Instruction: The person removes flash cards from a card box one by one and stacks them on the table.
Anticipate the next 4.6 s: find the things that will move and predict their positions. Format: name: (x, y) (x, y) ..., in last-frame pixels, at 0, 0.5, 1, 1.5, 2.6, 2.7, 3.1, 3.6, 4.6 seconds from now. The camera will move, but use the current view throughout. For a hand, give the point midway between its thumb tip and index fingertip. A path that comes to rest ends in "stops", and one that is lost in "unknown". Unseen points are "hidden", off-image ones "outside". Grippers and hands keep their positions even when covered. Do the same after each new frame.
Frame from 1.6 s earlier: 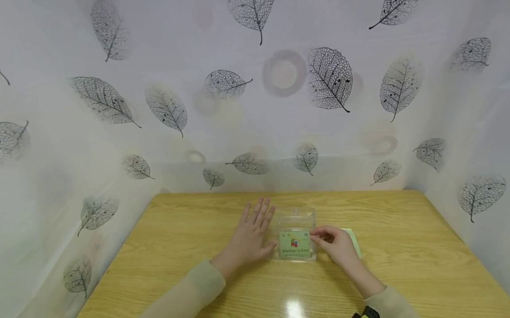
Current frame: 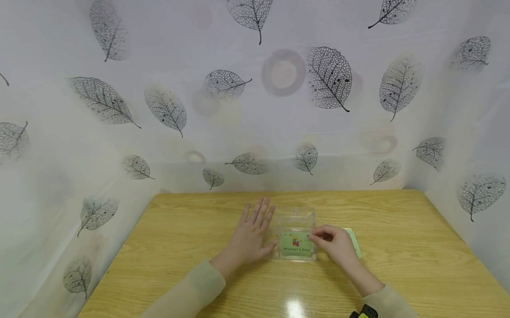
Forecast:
green Mother's Day flash card: (296, 244) (297, 243) (300, 242) (301, 241) (307, 236) (308, 236) (314, 234) (320, 234) (333, 235)
right hand: (310, 237) (312, 235) (313, 233) (315, 231) (323, 224) (324, 224) (329, 223) (334, 223) (347, 223)

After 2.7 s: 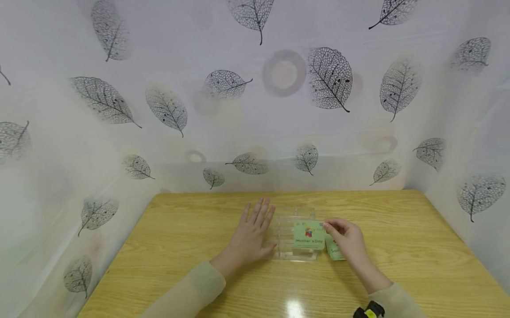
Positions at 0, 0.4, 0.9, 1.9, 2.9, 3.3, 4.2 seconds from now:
green Mother's Day flash card: (308, 236) (314, 234) (320, 234) (333, 235) (339, 238) stops
right hand: (324, 225) (329, 223) (334, 223) (347, 223) (353, 226) stops

